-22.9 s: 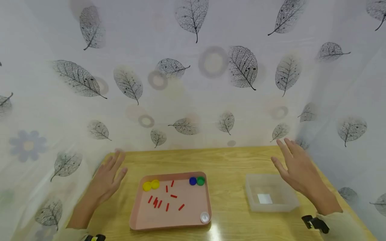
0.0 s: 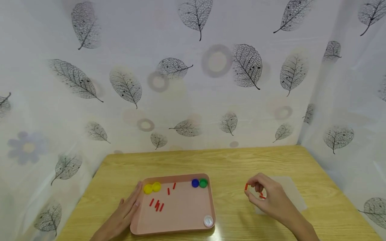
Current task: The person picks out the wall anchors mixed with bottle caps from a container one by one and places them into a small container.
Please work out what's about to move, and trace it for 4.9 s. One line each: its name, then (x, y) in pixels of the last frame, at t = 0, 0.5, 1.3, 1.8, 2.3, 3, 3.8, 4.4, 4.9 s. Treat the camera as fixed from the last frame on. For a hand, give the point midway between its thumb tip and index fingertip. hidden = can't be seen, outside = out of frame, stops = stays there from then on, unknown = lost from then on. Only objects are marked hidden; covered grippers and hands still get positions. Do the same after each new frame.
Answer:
red wall anchor: (246, 187) (262, 187) (267, 193) (258, 195) stops
right hand: (247, 191) (262, 191) (268, 195) (263, 193) (241, 195) (207, 202) (174, 211) (162, 212) (159, 213)

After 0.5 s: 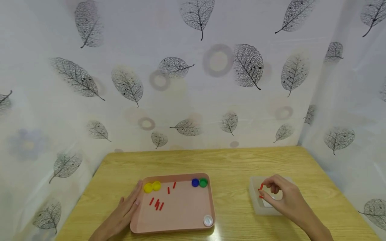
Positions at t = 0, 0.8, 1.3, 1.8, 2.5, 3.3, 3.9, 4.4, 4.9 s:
red wall anchor: (262, 187) (266, 192) (258, 194) stops
right hand: (262, 191) (267, 194) (262, 192) (240, 194) (207, 201) (174, 209) (162, 210) (159, 211) (159, 211)

